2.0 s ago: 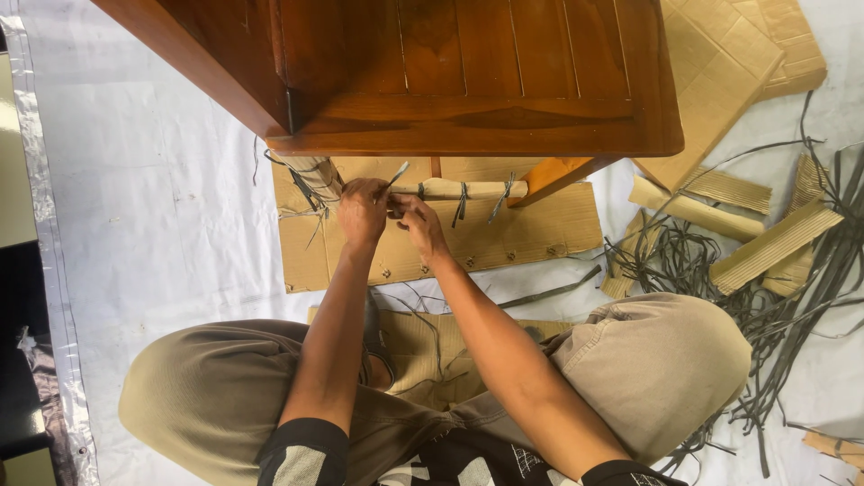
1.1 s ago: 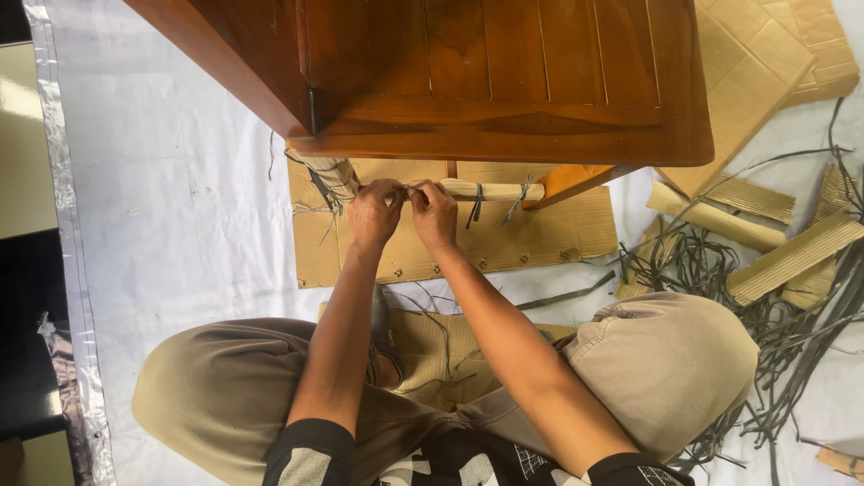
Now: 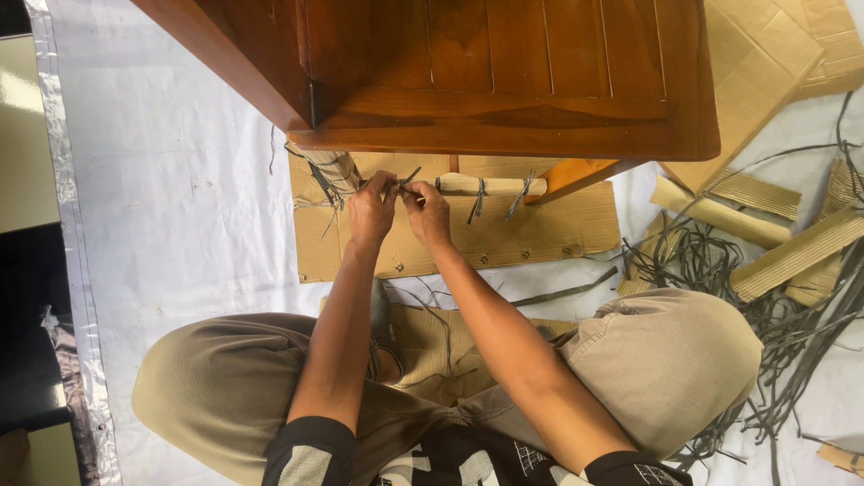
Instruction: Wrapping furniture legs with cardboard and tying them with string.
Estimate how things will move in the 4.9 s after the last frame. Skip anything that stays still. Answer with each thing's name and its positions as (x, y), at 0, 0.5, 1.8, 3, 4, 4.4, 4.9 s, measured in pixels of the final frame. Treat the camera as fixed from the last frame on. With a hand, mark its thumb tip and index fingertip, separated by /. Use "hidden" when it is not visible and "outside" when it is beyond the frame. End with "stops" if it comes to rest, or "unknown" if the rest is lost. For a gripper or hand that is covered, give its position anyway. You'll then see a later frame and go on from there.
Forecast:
varnished wooden chair: (466, 81) (466, 81) (466, 81) (466, 81) (453, 70) (436, 56) (370, 25)
large flattened cardboard sheet: (459, 217) (459, 217) (459, 217) (459, 217) (459, 217) (427, 209) (394, 171)
dark grey tie string: (402, 184) (403, 184) (399, 196) (336, 152) stops
left hand: (395, 188)/(395, 184) (397, 191)/(400, 188) (390, 184)/(390, 184) (417, 197)/(405, 171) (433, 158)/(370, 138) (414, 135)/(342, 111) (320, 61)/(267, 45)
right hand: (403, 194)/(404, 190) (401, 193)/(402, 185) (403, 215)/(405, 216) (472, 210)/(471, 208) (700, 149)/(669, 134) (659, 130)/(654, 116) (573, 126)/(550, 126)

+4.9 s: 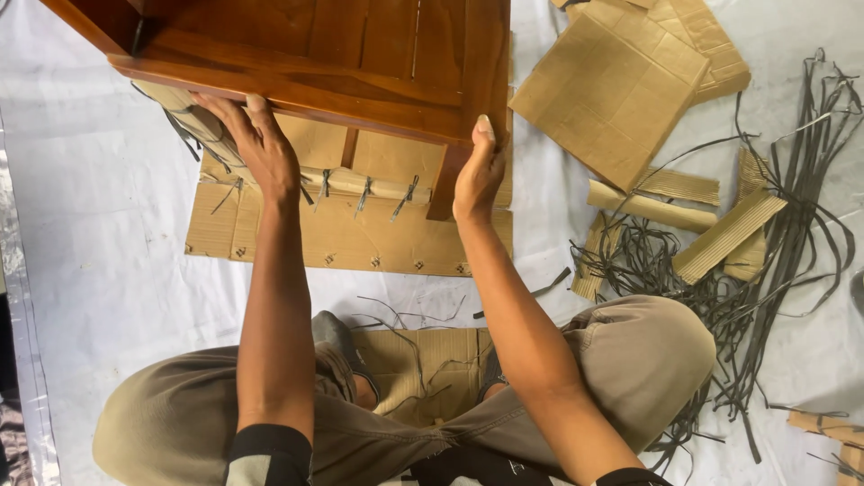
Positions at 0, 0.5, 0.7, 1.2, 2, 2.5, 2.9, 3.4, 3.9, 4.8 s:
varnished wooden chair: (304, 65) (302, 62) (301, 65) (282, 75) stops
large flattened cardboard sheet: (351, 196) (340, 193) (432, 170) stops
curled corrugated cardboard strip: (729, 236) (729, 236) (729, 236) (729, 236) (729, 236) (729, 236) (729, 236) (729, 236) (729, 249) (609, 281)
short dark string scrap: hidden hidden hidden hidden hidden hidden hidden (620, 289) (620, 289) (598, 287)
left hand: (251, 102)/(203, 94) (229, 87)/(184, 77) (254, 111)/(231, 98) (462, 235)/(463, 254) (544, 329)/(542, 329) (589, 334)/(585, 330) (593, 319)/(592, 304) (591, 339)/(590, 308) (586, 343)/(571, 315) (573, 287)/(565, 287)
right hand: (487, 129)/(470, 133) (459, 151)/(450, 143) (455, 151)/(452, 140) (483, 197)/(482, 189) (552, 318)/(551, 317) (617, 311)/(612, 306) (679, 316)/(674, 310) (695, 295)/(706, 290) (678, 283)/(684, 282) (567, 328)/(573, 319)

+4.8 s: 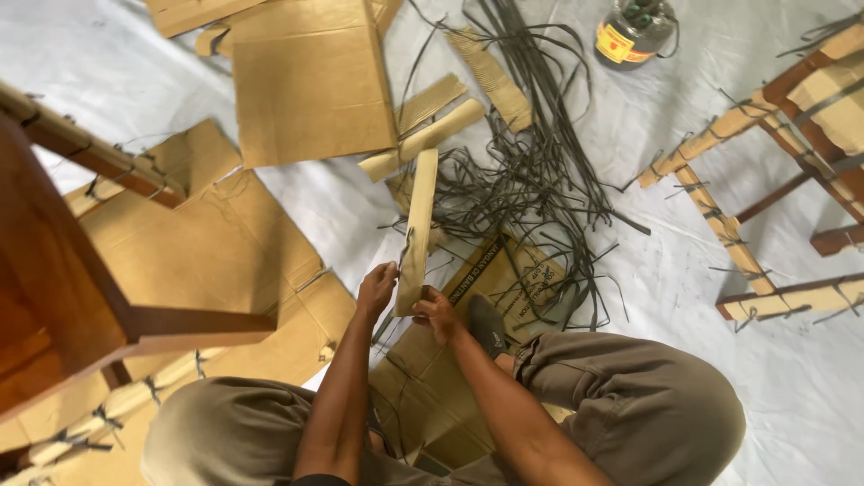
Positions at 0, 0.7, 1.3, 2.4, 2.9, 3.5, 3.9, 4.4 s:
curled corrugated cardboard strip: (419, 229) (367, 175) (297, 267) (174, 365) (190, 353) (181, 364) stops
short dark string scrap: (406, 250) (347, 322) hidden (318, 349) (318, 349) (318, 349) (318, 349) (334, 332)
left hand: (394, 264)/(395, 264) (339, 325)/(329, 312) (282, 314)/(270, 304) (177, 385)/(155, 386) (192, 381)/(175, 381) (182, 390)/(187, 380) (233, 386)/(229, 381) (311, 357)/(314, 351)
right hand: (410, 308)/(411, 293) (380, 283)/(374, 271) (363, 309)/(357, 311) (189, 385)/(190, 357) (184, 384)/(189, 339) (179, 389)/(182, 342) (196, 386)/(203, 336) (358, 319)/(347, 308)

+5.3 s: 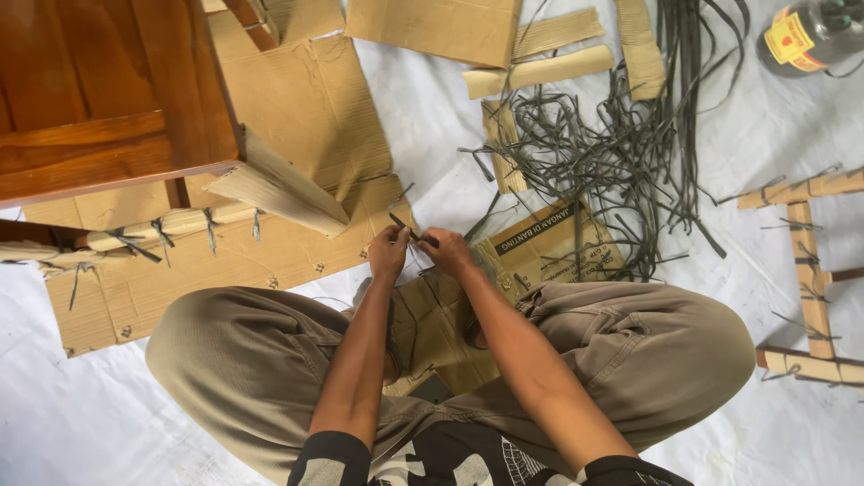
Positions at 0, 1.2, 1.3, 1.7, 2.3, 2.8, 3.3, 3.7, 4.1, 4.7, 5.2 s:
curled corrugated cardboard strip: (279, 189) (279, 189) (279, 189) (279, 189) (279, 189) (279, 181) (276, 177) (263, 177) (264, 180) (258, 204) (250, 208)
short dark string scrap: (409, 231) (467, 290) (464, 289) hidden hidden hidden hidden hidden hidden hidden hidden
dark grey tie string: hidden (529, 209) (529, 205) (460, 200) (374, 201) (347, 188) (302, 170) (293, 152) (270, 169) (236, 184) (211, 187)
left hand: (406, 231)/(404, 232) (463, 302)/(460, 299) (456, 307)/(455, 307) (440, 213)/(442, 220) (386, 207)/(385, 211) (303, 208)/(262, 208) (265, 182)/(222, 152) (278, 176)/(226, 150) (282, 175)/(228, 157) (255, 198)/(217, 148) (190, 171)/(203, 175)
right hand: (419, 245)/(421, 243) (537, 224)/(534, 218) (523, 220)/(527, 215) (453, 217)/(456, 226) (398, 211)/(396, 215) (364, 158)/(358, 136) (279, 184)/(281, 152) (304, 162)/(286, 144) (270, 162)/(256, 166) (232, 192)/(247, 164) (220, 195)/(242, 162)

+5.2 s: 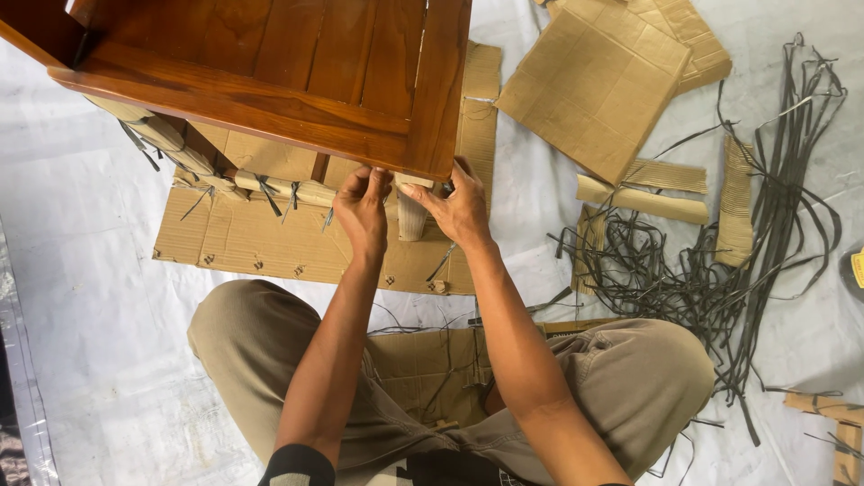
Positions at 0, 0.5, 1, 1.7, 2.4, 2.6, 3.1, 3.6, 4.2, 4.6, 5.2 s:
dark grey tie string: (391, 180) (394, 197) (405, 191) (414, 202) (416, 193) (410, 193) (407, 197) (408, 201) (419, 202) (423, 207) (428, 209)
left hand: (379, 162)/(383, 169) (397, 188)/(398, 191) (398, 187)/(402, 191) (412, 201)/(411, 204) (424, 208)/(425, 207) (418, 207)/(420, 206) (418, 201)/(416, 203) (414, 200)/(418, 204) (427, 206)/(424, 209) (426, 204)/(422, 211) (425, 214)/(431, 214)
right hand: (403, 187)/(427, 169) (413, 188)/(435, 182) (412, 186)/(433, 181) (420, 223)/(413, 221) (412, 195)/(415, 192) (407, 196)/(410, 193) (409, 210)/(415, 213) (409, 214)/(419, 216) (427, 219)/(437, 225) (435, 220)/(445, 226) (448, 226)/(456, 230)

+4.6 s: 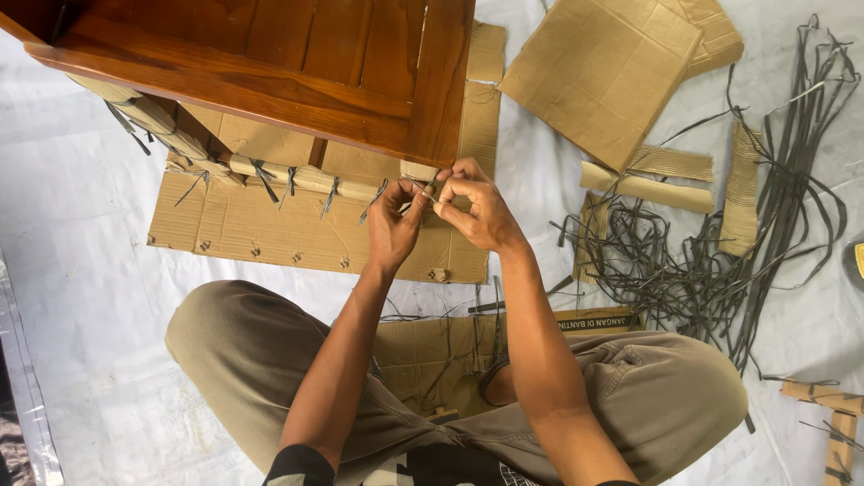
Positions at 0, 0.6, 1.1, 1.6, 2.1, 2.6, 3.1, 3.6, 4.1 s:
dark grey tie string: (427, 193) (431, 195) (434, 196) (422, 187) (418, 186) (416, 175) (414, 179) (420, 188) (418, 180)
left hand: (430, 189)/(425, 197) (428, 200)/(434, 201) (422, 191)/(423, 200) (422, 193)/(424, 201) (416, 188)/(421, 202) (407, 184)/(409, 187) (421, 200)/(420, 186) (414, 200)/(405, 217) (404, 191)/(394, 207)
right hand: (438, 207)/(449, 213) (452, 213)/(460, 217) (450, 209)/(453, 200) (442, 198)/(431, 190) (433, 194)/(426, 190) (429, 185)/(432, 190) (427, 194)/(422, 192) (441, 185)/(439, 177) (447, 173)/(449, 182)

